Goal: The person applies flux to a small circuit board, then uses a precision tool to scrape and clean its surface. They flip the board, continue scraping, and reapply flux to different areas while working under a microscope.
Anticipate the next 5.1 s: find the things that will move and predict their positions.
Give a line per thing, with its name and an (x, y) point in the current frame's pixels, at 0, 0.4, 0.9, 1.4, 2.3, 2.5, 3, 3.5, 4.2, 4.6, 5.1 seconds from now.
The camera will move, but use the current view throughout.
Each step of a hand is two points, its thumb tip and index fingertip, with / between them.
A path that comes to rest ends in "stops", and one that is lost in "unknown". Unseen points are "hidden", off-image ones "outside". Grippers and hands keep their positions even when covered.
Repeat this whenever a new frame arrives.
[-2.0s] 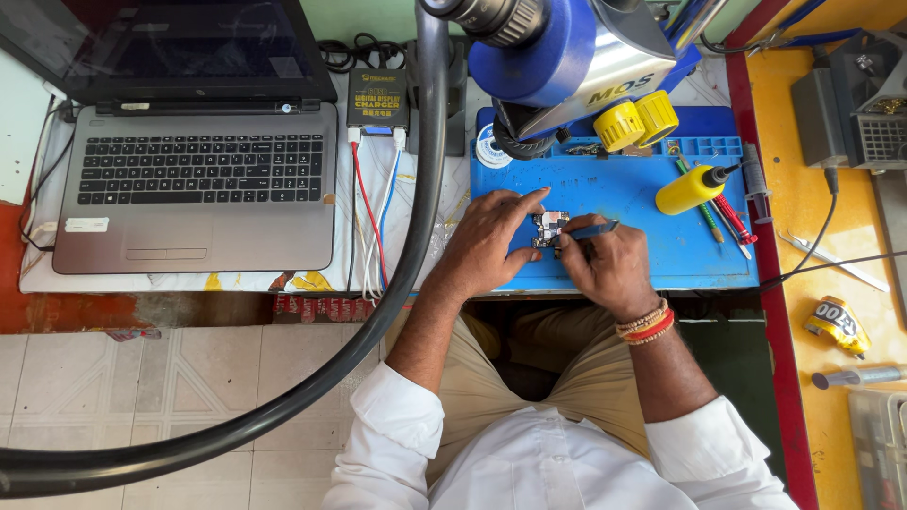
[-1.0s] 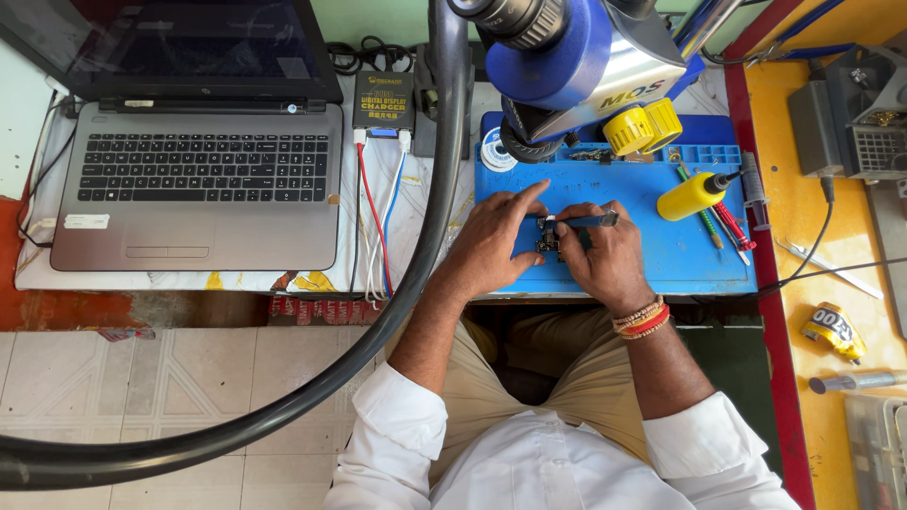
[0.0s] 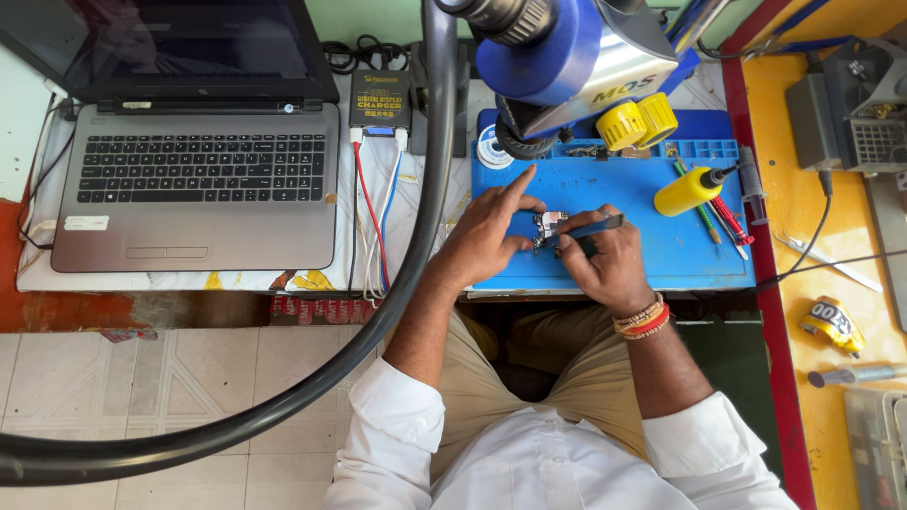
blue double-ended pry tool: (588, 229) (578, 234) (584, 232) (580, 231) (582, 214) (582, 215) (640, 240) (652, 354) (647, 357) (651, 278) (644, 219)
left hand: (535, 247)/(536, 158) (530, 234)/(539, 159) (535, 234)/(538, 162) (539, 247)/(535, 163) (540, 249)/(530, 162) (540, 248)/(530, 160) (543, 249)/(535, 166) (550, 244)/(558, 185) (560, 243)/(556, 240) (532, 260)/(521, 208) (539, 261)/(532, 205)
right hand: (559, 233)/(559, 227) (548, 243)/(548, 233) (555, 240)/(558, 235) (556, 234)/(559, 226) (557, 220)/(557, 211) (553, 217)/(552, 207) (611, 233)/(613, 230) (620, 345)/(622, 347) (611, 346)/(621, 348) (640, 283)/(661, 289) (633, 234)/(660, 235)

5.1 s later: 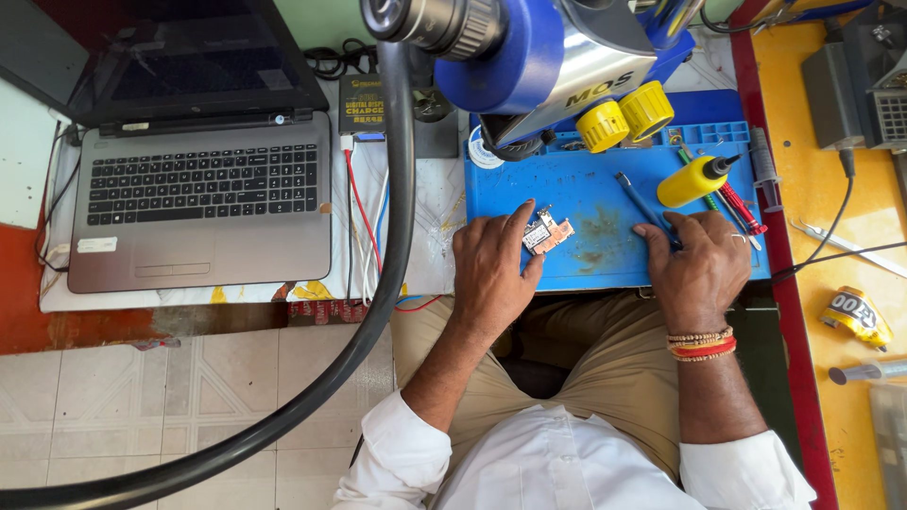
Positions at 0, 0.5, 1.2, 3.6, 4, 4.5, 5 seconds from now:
left hand: (540, 259)/(529, 203) (538, 250)/(533, 200) (537, 252)/(530, 200) (531, 244)/(537, 197) (532, 246)/(537, 195) (536, 250)/(544, 198) (556, 238)/(554, 199)
right hand: (638, 226)/(667, 226) (678, 212)/(725, 203) (666, 237)/(689, 244) (704, 415)/(756, 461) (566, 243)/(570, 236) (571, 228)/(568, 222) (575, 229)/(567, 223)

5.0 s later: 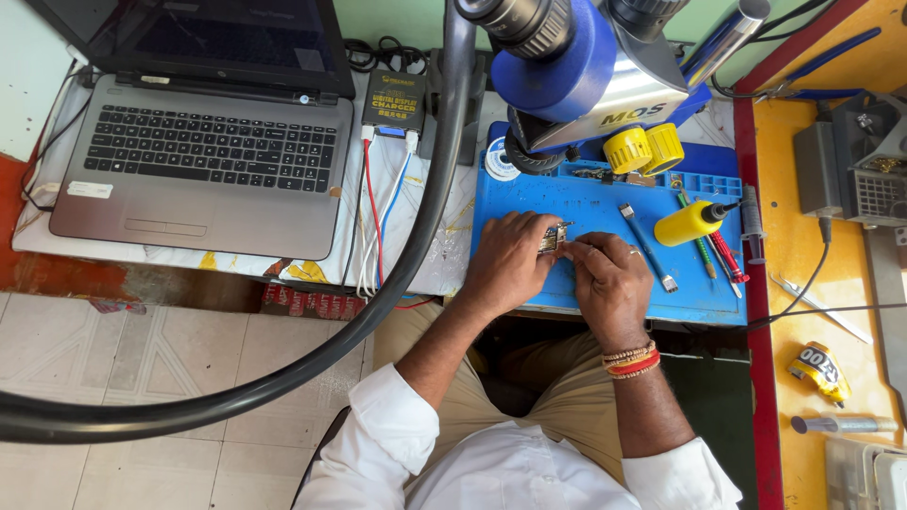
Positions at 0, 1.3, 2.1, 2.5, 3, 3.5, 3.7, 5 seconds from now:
small circuit board: (551, 239) (553, 244) (555, 244) (552, 245) (553, 243) (553, 246) (552, 247) (558, 257)
yellow squeeze bottle with black nozzle: (689, 224) (689, 224) (689, 224) (696, 212) (723, 137) (717, 142) stops
green-handled precision knife: (700, 242) (700, 242) (700, 242) (700, 242) (700, 242) (700, 242) (712, 225) (650, 305)
left hand: (553, 259)/(556, 221) (549, 261)/(558, 224) (546, 263)/(556, 219) (546, 259)/(553, 216) (546, 257)/(554, 214) (549, 261)/(553, 214) (547, 261)/(552, 212) (546, 267)/(578, 240)
right hand: (572, 252)/(566, 245) (570, 258)/(569, 262) (660, 235)/(722, 236) (671, 201)/(731, 190) (687, 125)/(758, 103) (708, 228)/(718, 228) (691, 252)/(704, 253) (616, 299)/(633, 306)

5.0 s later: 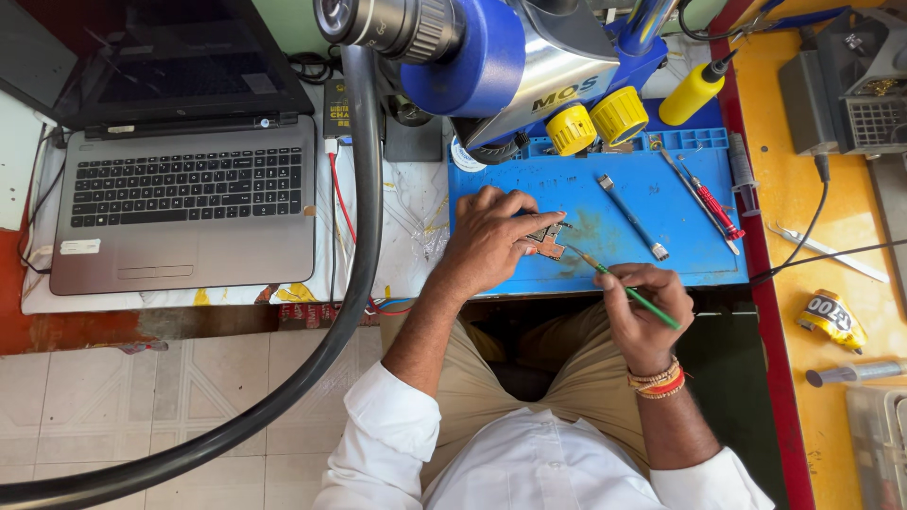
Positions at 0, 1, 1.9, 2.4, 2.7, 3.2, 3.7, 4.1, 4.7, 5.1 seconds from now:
green-handled precision knife: (621, 286) (614, 278) (600, 267) stops
right hand: (608, 274)/(626, 279) (621, 275)/(630, 271) (617, 275)/(625, 271) (618, 276)/(625, 271) (617, 275)/(625, 271) (618, 274)/(624, 270) (619, 273)/(623, 269) (619, 274)/(623, 271) (621, 272)/(624, 268) (621, 272)/(620, 261)

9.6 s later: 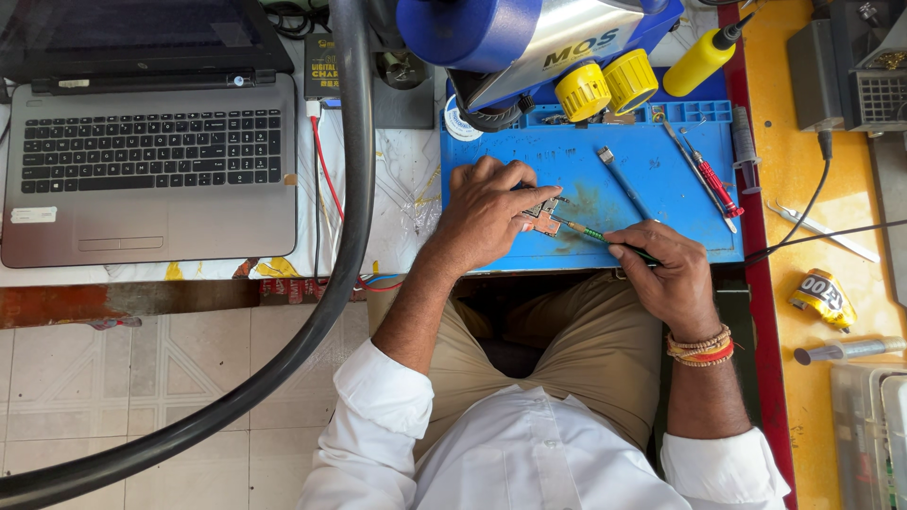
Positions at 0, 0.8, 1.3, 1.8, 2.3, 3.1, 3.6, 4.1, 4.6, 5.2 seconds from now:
green-handled precision knife: (607, 239) (610, 236) (609, 238) (607, 236) (606, 238) (606, 239) (606, 239) (607, 239) (607, 238) (675, 189)
left hand: (531, 228)/(558, 195) (530, 228)/(556, 193) (529, 226)/(555, 194) (530, 224)/(556, 193) (530, 225)/(556, 194) (532, 227)/(556, 193) (531, 227)/(555, 193) (530, 227)/(555, 194) (530, 226)/(556, 193) (528, 226)/(537, 180)
right hand: (612, 248)/(610, 234) (616, 242)/(615, 232) (616, 245)/(614, 232) (617, 246)/(613, 235) (617, 246)/(614, 234) (616, 246)/(613, 234) (615, 247)/(611, 234) (616, 247)/(611, 235) (615, 248)/(612, 236) (671, 198)/(674, 192)

